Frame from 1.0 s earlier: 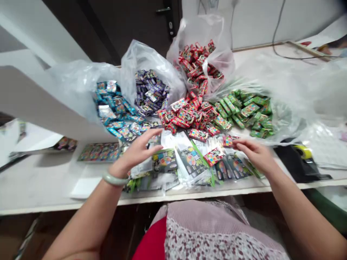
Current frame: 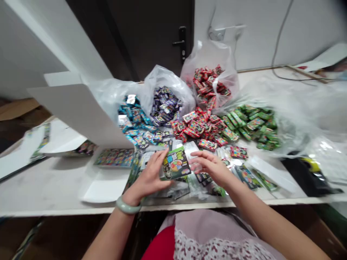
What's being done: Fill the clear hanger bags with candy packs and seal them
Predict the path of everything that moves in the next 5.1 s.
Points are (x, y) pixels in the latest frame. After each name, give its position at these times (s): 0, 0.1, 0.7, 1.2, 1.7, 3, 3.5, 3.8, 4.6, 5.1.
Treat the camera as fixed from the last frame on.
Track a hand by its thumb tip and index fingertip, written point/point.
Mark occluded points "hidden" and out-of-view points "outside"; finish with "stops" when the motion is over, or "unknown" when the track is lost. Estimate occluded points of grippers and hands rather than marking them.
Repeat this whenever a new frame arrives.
clear hanger bag with green-black print: (173, 165) (177, 164) (180, 155) (178, 160) (179, 162) (189, 168) (190, 167) (181, 162) (185, 163) (194, 169)
green candy pack: hidden hidden (245, 129) (238, 145) (228, 159) (211, 167) (203, 163) hidden hidden hidden
red candy pack: (239, 152) (239, 152) (239, 152) (239, 152) (239, 152) (239, 152) (239, 152) (236, 150) (221, 151) (210, 166)
left hand: (172, 181)/(169, 150) (175, 178)/(173, 149) (177, 166)/(173, 144) (175, 172)/(173, 148) (176, 175)/(173, 150) (185, 183)/(186, 154) (184, 181)/(185, 156) (179, 174)/(177, 150) (183, 177)/(181, 151) (189, 183)/(188, 156)
right hand: (192, 160)/(189, 155) (194, 160)/(191, 157) (243, 133)/(243, 130) (241, 149)/(237, 141) (229, 152)/(221, 147) (215, 178)/(204, 159) (206, 170)/(200, 156) (236, 148)/(234, 146) (225, 152)/(225, 138) (209, 164)/(204, 152)

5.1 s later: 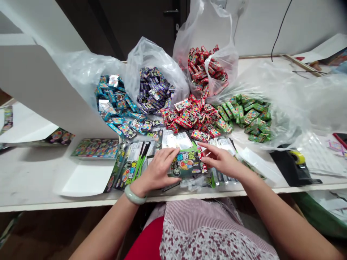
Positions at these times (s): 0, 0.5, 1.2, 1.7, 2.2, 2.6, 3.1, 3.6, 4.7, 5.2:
clear hanger bag with green-black print: (185, 162) (162, 161) (135, 164) (166, 162) (173, 160) (167, 159) (141, 166) (140, 160) (169, 165) (168, 162)
purple candy pack: hidden hidden (159, 131) (192, 146) (190, 147) hidden hidden hidden hidden hidden
blue candy pack: hidden hidden hidden hidden hidden hidden (136, 128) (180, 143) (191, 160) (189, 154)
left hand: (179, 177)/(179, 149) (164, 181)/(156, 147) (138, 181)/(124, 152) (162, 177)/(158, 149) (172, 176)/(167, 147) (167, 177)/(159, 146) (143, 189)/(131, 154) (144, 177)/(130, 150) (165, 182)/(164, 152) (166, 181)/(162, 149)
right hand: (202, 158)/(197, 145) (180, 133)/(177, 136) (161, 130)/(160, 127) (189, 134)/(189, 132) (187, 141)/(187, 138) (181, 147)/(179, 155) (136, 134)/(138, 129) (174, 140)/(172, 137) (196, 165)/(184, 153) (194, 164)/(184, 148)

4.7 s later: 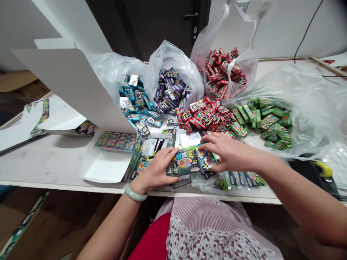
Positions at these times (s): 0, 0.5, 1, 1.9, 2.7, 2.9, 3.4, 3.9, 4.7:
clear hanger bag with green-black print: (183, 161) (183, 158) (188, 162) (200, 172) (205, 176) (204, 180) (202, 182) (203, 177) (205, 174)
blue candy pack: (206, 158) (205, 152) (207, 160) (200, 155) (202, 159) (204, 165) (203, 166) (206, 160) (204, 158)
left hand: (179, 177)/(180, 148) (180, 176)/(178, 145) (184, 180)/(184, 148) (194, 167)/(191, 152) (198, 153)/(195, 154) (200, 159)/(197, 161) (195, 171)/(198, 167) (193, 165)/(197, 164) (195, 161)/(198, 159)
right hand: (211, 164)/(199, 151) (209, 162)/(200, 146) (207, 174)/(196, 152) (214, 162)/(213, 155) (210, 158)/(211, 156) (208, 162)/(211, 162) (213, 170)/(210, 169) (226, 168)/(223, 160) (291, 164)/(286, 162)

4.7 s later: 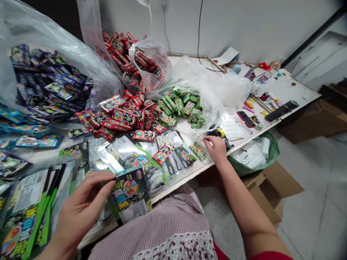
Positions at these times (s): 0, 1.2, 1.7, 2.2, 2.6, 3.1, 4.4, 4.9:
clear hanger bag with green-black print: (130, 192) (131, 195) (130, 196) (84, 208) outside outside outside outside
blue candy pack: (126, 173) hidden hidden (51, 211) outside hidden hidden hidden
clear hanger bag with green-black print: hidden hidden hidden hidden (118, 176) (128, 163) (99, 169) (98, 165)
left hand: (113, 183)/(115, 179) (116, 185)/(119, 184) (124, 182)/(119, 182) outside/(19, 247) outside outside (84, 172)/(94, 175) (81, 178)/(89, 163)
right hand: (205, 140)/(203, 140) (123, 175)/(129, 179) (126, 174)/(131, 176) (116, 175)/(121, 174) (118, 185)/(121, 185) (126, 168)/(130, 148) (112, 153)/(105, 145) (101, 168)/(101, 173)

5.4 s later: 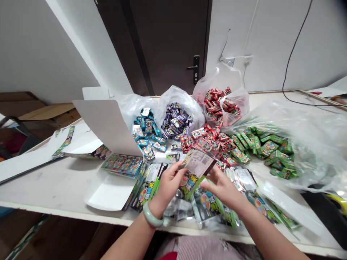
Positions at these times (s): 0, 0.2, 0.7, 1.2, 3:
clear hanger bag with green-black print: (194, 172) (196, 179) (209, 205) (202, 215) (210, 207)
left hand: (187, 169)/(189, 164) (194, 172)/(194, 168) (199, 187)/(192, 167) (196, 182)/(197, 187) (206, 183)/(206, 179)
right hand: (202, 176)/(202, 162) (200, 178)/(200, 177) (217, 192)/(223, 173) (218, 190)/(215, 194) (209, 191)/(211, 190)

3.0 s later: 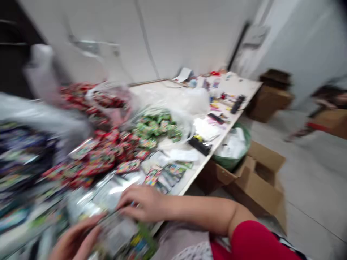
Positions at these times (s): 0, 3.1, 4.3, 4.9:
clear hanger bag with green-black print: (124, 238) (141, 231) (125, 246) (86, 228)
left hand: (105, 219)/(107, 213) (119, 212)/(117, 213) (118, 219)/(115, 214) (37, 256)/(26, 257)
right hand: (116, 222)/(119, 218) (128, 195)/(133, 197) (114, 218)/(115, 218) (149, 151)/(151, 146)

